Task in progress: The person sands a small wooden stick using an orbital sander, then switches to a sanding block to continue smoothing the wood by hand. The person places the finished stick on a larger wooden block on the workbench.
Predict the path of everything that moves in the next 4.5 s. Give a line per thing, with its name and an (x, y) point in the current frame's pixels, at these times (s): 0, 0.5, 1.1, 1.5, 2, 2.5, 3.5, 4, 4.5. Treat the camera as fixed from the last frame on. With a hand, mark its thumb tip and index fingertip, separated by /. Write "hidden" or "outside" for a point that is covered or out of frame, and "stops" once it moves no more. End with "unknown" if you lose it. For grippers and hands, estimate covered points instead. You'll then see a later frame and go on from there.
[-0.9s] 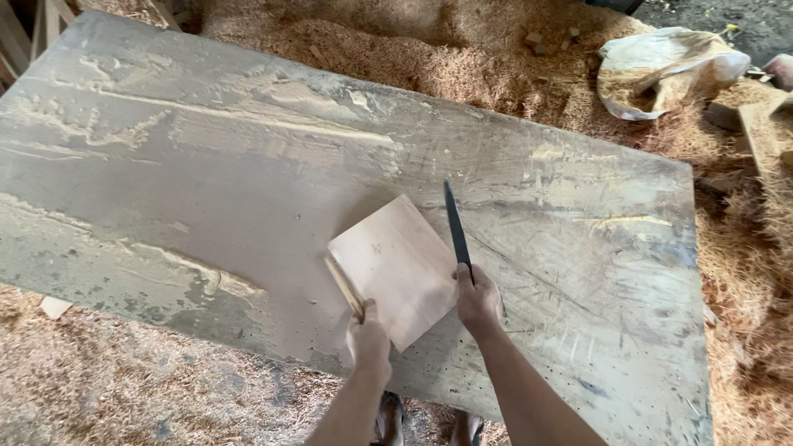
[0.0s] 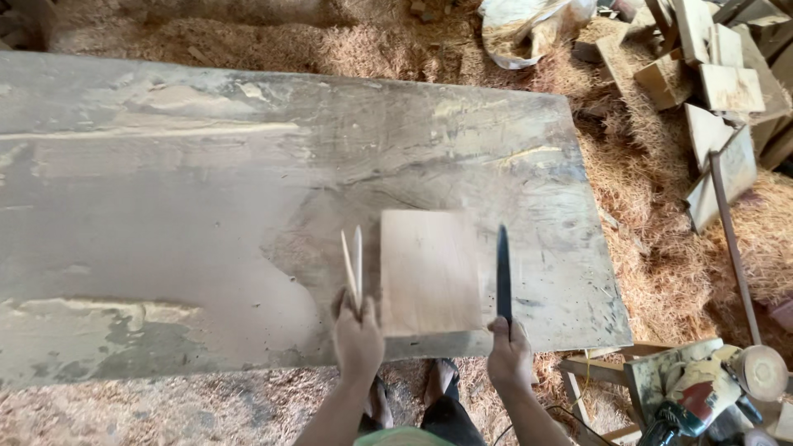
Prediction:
square wooden board: (430, 271) (406, 289) (422, 309) (498, 333) (560, 323) (570, 297) (557, 274) stops
thin wooden sticks: (354, 273) (324, 286) (356, 293) (440, 295) (506, 288) (533, 273) (585, 270) (558, 270) hidden
dark metal blade: (503, 278) (495, 243) (490, 285) (562, 315) (598, 333) (596, 292) (603, 268) (579, 257) hidden
left hand: (368, 301)/(365, 293) (347, 309)/(347, 314) (378, 322)/(380, 321) (452, 331)/(443, 319) (523, 317)/(510, 304) (546, 299)/(532, 289) (594, 349)/(566, 336) outside outside
right hand: (507, 321)/(493, 329) (488, 283)/(476, 290) (491, 326)/(477, 332) (570, 358)/(551, 370) (623, 373)/(616, 393) (617, 328)/(602, 324) (587, 290)/(585, 300) (563, 290)/(570, 261) unknown

